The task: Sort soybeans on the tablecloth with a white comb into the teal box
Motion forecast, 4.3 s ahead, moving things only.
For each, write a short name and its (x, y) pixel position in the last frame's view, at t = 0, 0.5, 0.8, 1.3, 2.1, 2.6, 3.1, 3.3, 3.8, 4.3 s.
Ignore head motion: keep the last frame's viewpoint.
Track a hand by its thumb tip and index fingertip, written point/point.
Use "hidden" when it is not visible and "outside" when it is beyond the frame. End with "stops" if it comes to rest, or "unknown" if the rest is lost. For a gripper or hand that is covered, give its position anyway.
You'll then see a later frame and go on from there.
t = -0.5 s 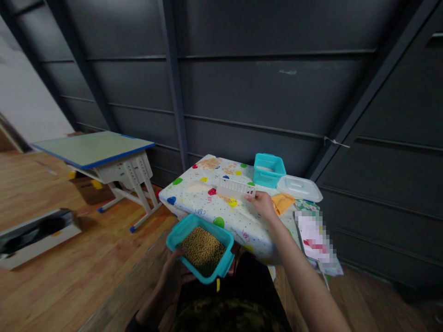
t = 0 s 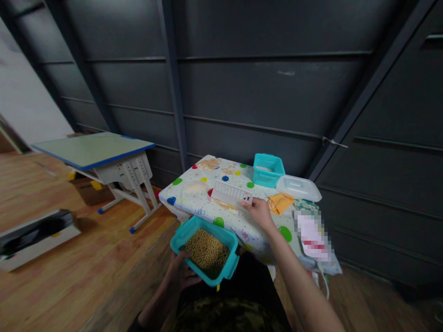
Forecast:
white slotted plastic comb: (231, 195) (229, 198) (243, 192) (260, 214) (252, 221) (245, 223) (251, 207) (245, 209) (235, 216) (237, 200)
right hand: (242, 202)/(244, 209) (239, 204)/(244, 213) (251, 200)/(250, 204) (264, 224)/(263, 232) (256, 225)/(275, 214) (250, 229)/(264, 215) (256, 212)/(270, 198) (251, 213)/(263, 198) (243, 221)/(255, 205) (244, 204)/(252, 190)

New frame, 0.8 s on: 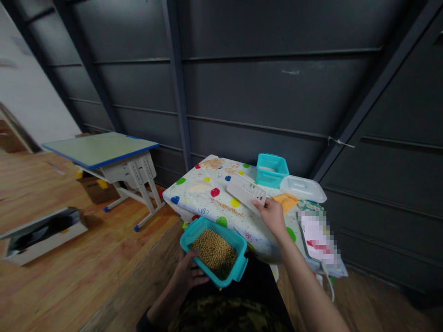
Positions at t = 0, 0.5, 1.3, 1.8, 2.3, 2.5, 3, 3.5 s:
white slotted plastic comb: (246, 192) (263, 214) (255, 221) (248, 224) (254, 207) (247, 209) (238, 216) (240, 200)
teal box of soybeans: (214, 251) (213, 251) (206, 248) (206, 247) (205, 246) stops
left hand: (199, 249)/(194, 246) (198, 250)/(195, 248) (192, 251)/(189, 249) (192, 250)/(188, 247) (192, 249)/(187, 248) (191, 248)/(187, 247) stops
right hand: (254, 201)/(253, 205) (267, 224)/(266, 233) (259, 225)/(278, 215) (253, 229)/(267, 215) (259, 212)/(273, 198) (254, 214)/(266, 199) (246, 221)/(258, 206) (247, 204)/(255, 191)

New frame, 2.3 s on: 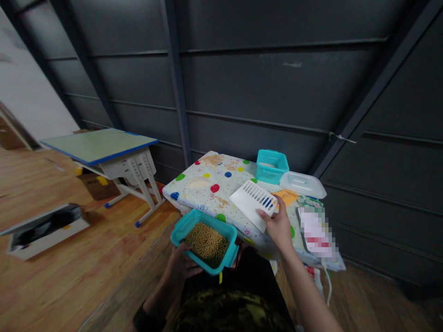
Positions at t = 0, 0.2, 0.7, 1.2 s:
white slotted plastic comb: (254, 203) (247, 205) (237, 211) (240, 196)
right hand: (259, 208)/(273, 194) (254, 209)/(266, 194) (246, 217)/(258, 201) (247, 199)/(255, 186)

